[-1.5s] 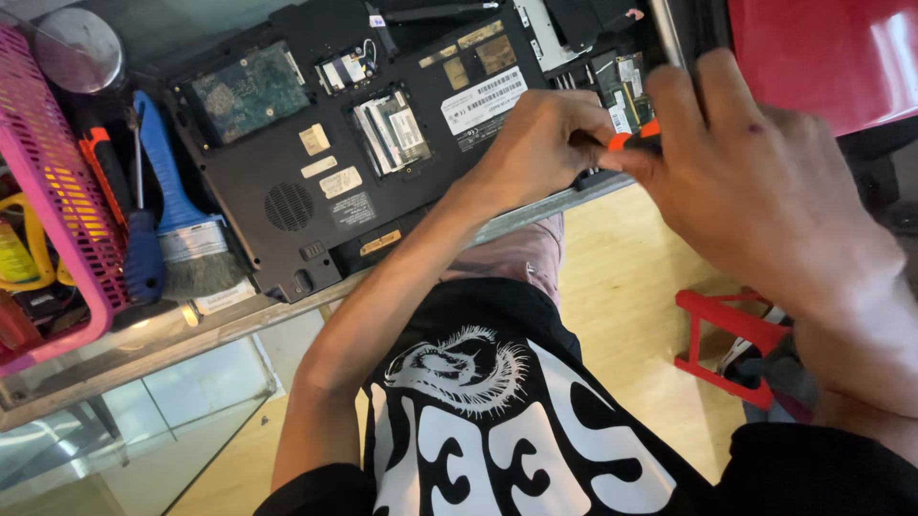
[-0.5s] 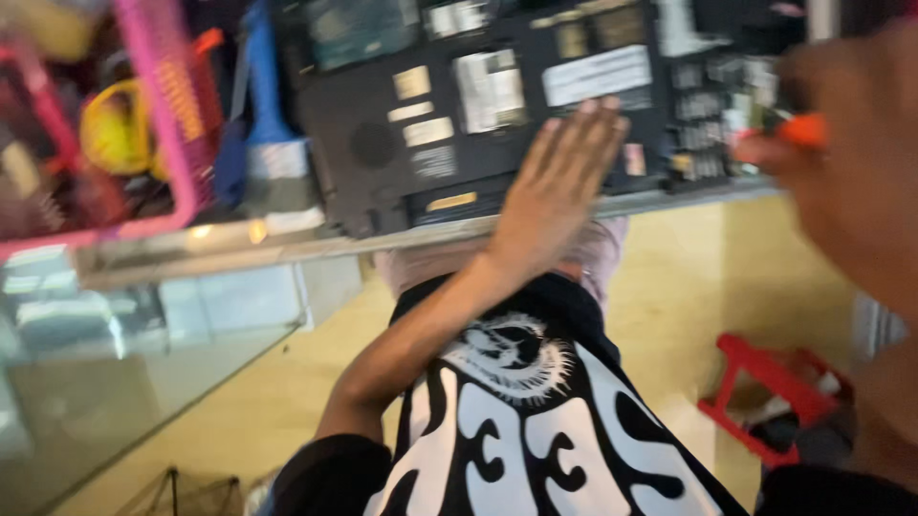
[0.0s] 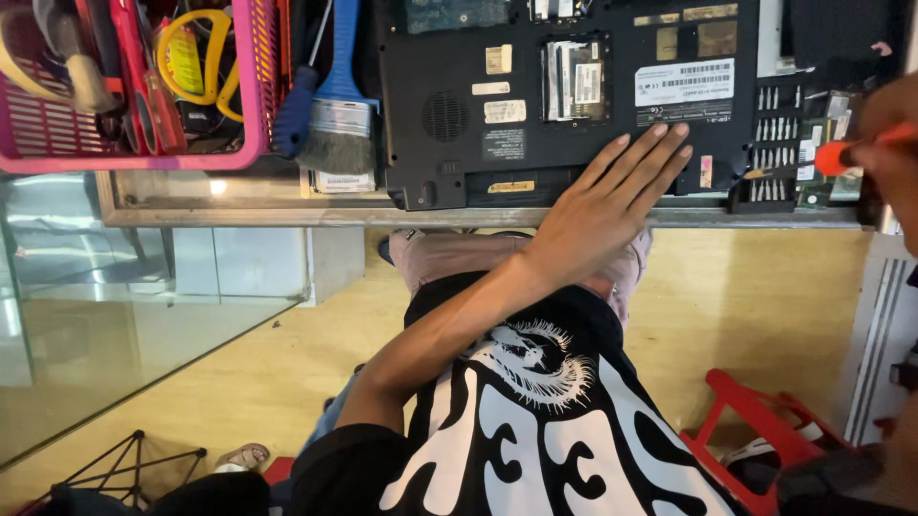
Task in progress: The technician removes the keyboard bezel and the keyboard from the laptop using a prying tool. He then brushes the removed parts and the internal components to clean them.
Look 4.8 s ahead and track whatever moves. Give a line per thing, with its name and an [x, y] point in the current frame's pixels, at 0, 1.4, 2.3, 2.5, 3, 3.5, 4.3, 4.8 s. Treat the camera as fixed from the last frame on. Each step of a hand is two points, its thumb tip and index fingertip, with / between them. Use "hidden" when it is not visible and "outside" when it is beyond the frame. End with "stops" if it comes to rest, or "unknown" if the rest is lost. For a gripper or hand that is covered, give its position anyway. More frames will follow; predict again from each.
black and silver Toshiba laptop: [567, 79] [546, 71] stops
orange and black screwdriver: [841, 156] [546, 205] [486, 152] [493, 156] [518, 149] [450, 162] [385, 193] hidden
left hand: [626, 199]/[688, 161] [540, 224]/[521, 211] [380, 247]/[388, 230] [386, 255]/[384, 228] [372, 247]/[382, 233] [380, 224]/[387, 225] [366, 216]/[380, 191] [367, 234]/[397, 210]
right hand: [841, 140]/[847, 138] [554, 250]/[574, 218] [525, 136]/[546, 95] [538, 131]/[557, 99] [554, 128]/[588, 87] [470, 156]/[481, 126] [394, 192]/[386, 176] [334, 218]/[410, 193]

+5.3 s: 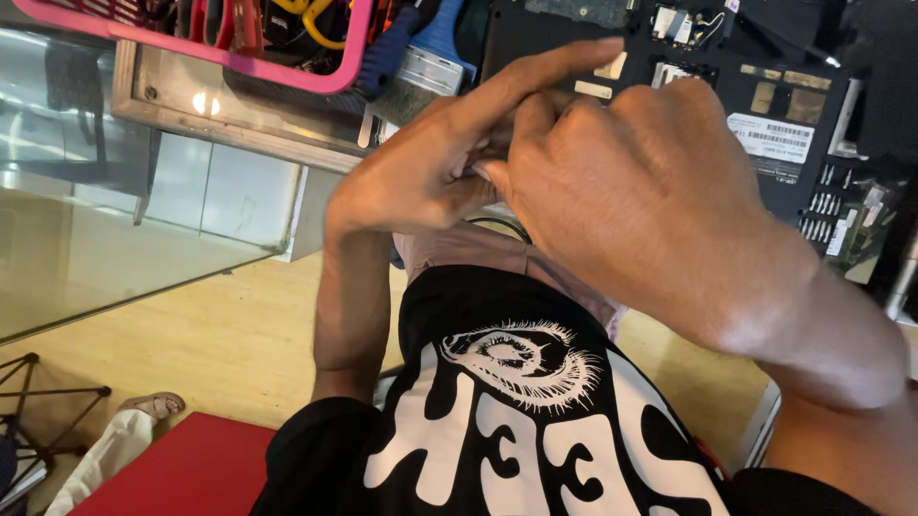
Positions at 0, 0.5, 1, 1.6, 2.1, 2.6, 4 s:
left hand: [530, 178]/[593, 65] [537, 176]/[517, 187] [501, 183]/[518, 182] [481, 190]/[513, 199] [497, 186]/[549, 195] [523, 199]/[556, 192] [484, 205]/[539, 189]
right hand: [484, 183]/[589, 163] [479, 182]/[592, 182] [494, 164]/[572, 141] [479, 171]/[572, 181] [495, 172]/[571, 190] [493, 176]/[576, 188] [472, 202]/[561, 151]

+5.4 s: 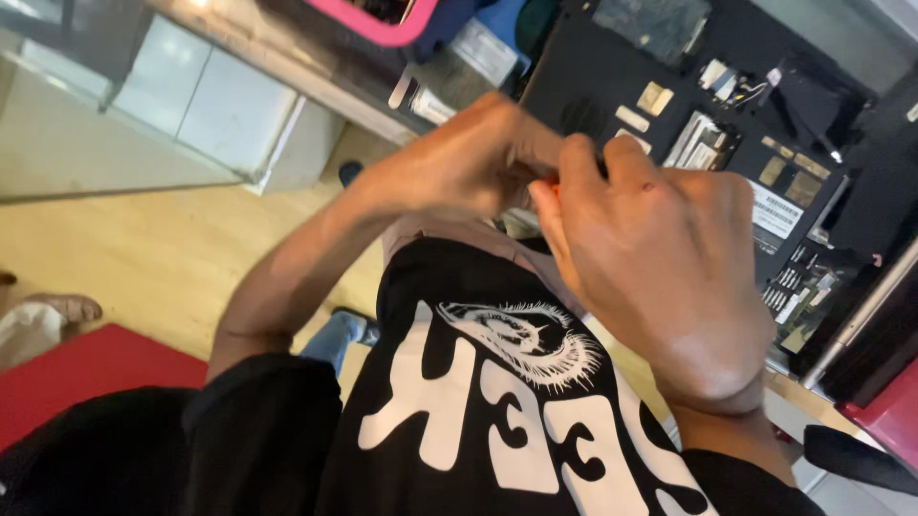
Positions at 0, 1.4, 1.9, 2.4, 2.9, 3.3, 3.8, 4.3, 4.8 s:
black and silver Toshiba laptop: [691, 140] [691, 140] [691, 140] [691, 140] [700, 135] [680, 134] [654, 138] [669, 133] [656, 155]
orange and black screwdriver: [554, 188] [537, 9] outside outside stops
black tweezers: [809, 123] [809, 123] [809, 123] [851, 101] hidden hidden hidden hidden hidden
left hand: [512, 199]/[572, 221] [457, 127]/[450, 149] [483, 89]/[457, 117] [489, 108]/[449, 108] [591, 119]/[597, 110] [570, 132]/[586, 87] [549, 195]/[522, 109] [567, 146]/[532, 97] [553, 113]/[500, 141]
right hand: [532, 184]/[591, 201] [740, 218]/[769, 174] [786, 237]/[814, 219] [841, 133]/[852, 128] [805, 293]/[816, 304] [826, 308]/[832, 313] [779, 241]/[803, 250] [836, 234]/[789, 253] [812, 260]/[782, 287]

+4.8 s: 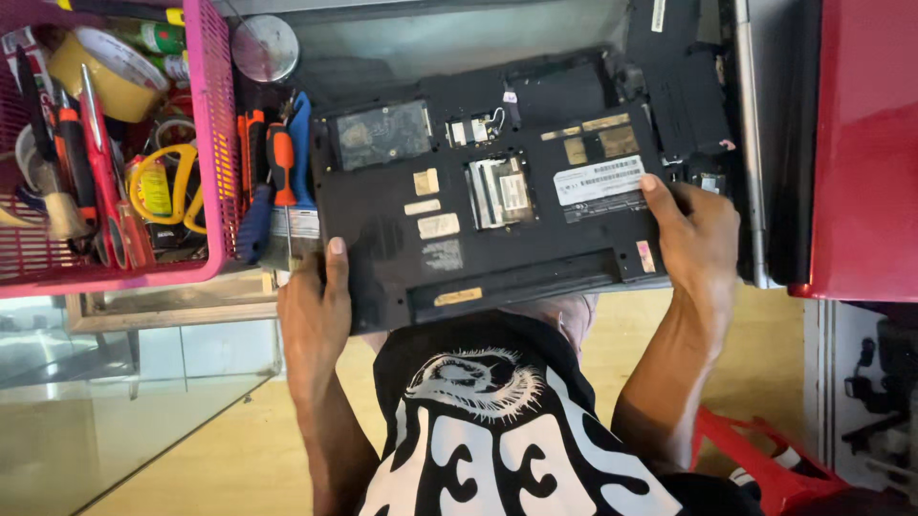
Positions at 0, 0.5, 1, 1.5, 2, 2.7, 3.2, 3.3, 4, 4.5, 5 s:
black and silver Toshiba laptop: [488, 189] [519, 105] [507, 158] [495, 149] [543, 174] [521, 186] [538, 159] [524, 194] [488, 203] stops
left hand: [335, 246]/[339, 274] [260, 195]/[253, 152] [246, 206]/[265, 156] [245, 189]/[233, 158] [266, 275]/[220, 208] [311, 327]/[253, 241] [314, 269]/[238, 208] [341, 325]/[253, 258] [375, 339]/[328, 280] [398, 325]/[334, 292] [411, 338]/[337, 289]
right hand: [651, 191]/[656, 223] [810, 196]/[824, 179] [763, 186]/[751, 146] [771, 201]/[765, 164] [838, 236]/[807, 168] [809, 267]/[760, 217] [814, 204]/[769, 145] [785, 303]/[746, 239] [616, 332]/[629, 277] [632, 320]/[590, 274] [536, 334]/[534, 281]

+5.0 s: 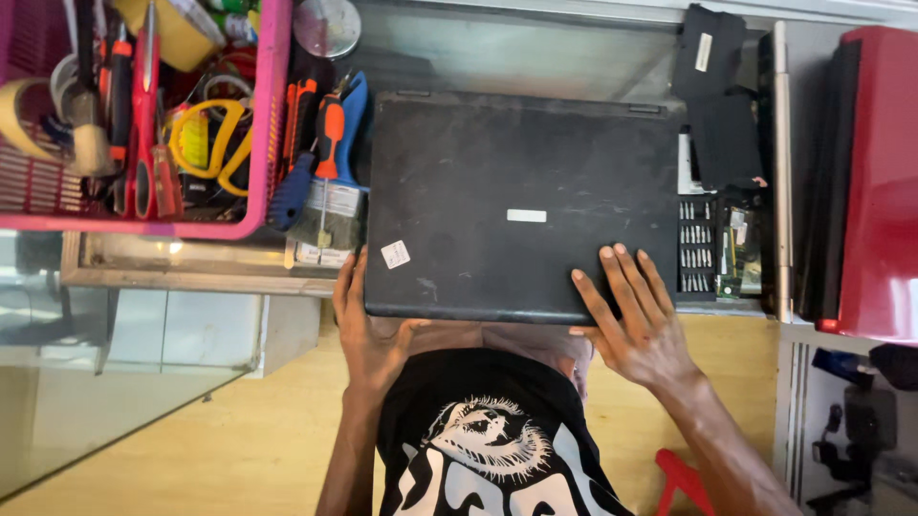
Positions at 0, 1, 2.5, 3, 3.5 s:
left hand: [436, 328]/[366, 267] [433, 326]/[359, 274] [525, 350]/[507, 334] [551, 325]/[513, 269] [501, 306]/[509, 271]
right hand: [567, 337]/[572, 283] [494, 329]/[528, 273] [531, 322]/[539, 282] [540, 326]/[554, 273] [517, 323]/[552, 272]

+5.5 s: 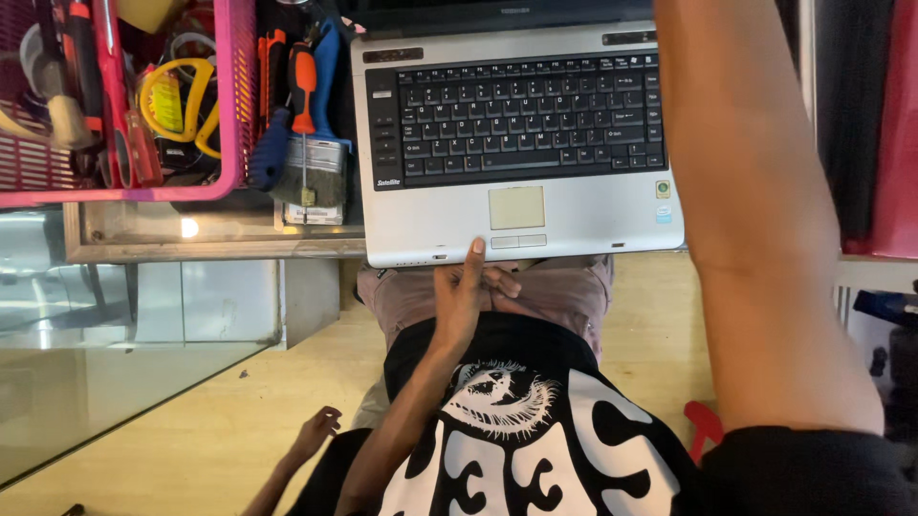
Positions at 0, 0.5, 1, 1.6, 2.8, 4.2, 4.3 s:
left hand: [478, 251]/[512, 278] [482, 249]/[518, 275] [486, 255]/[519, 284] [376, 307]/[390, 304] [272, 261]/[274, 249] [282, 267]/[281, 269] [284, 271]/[277, 279]

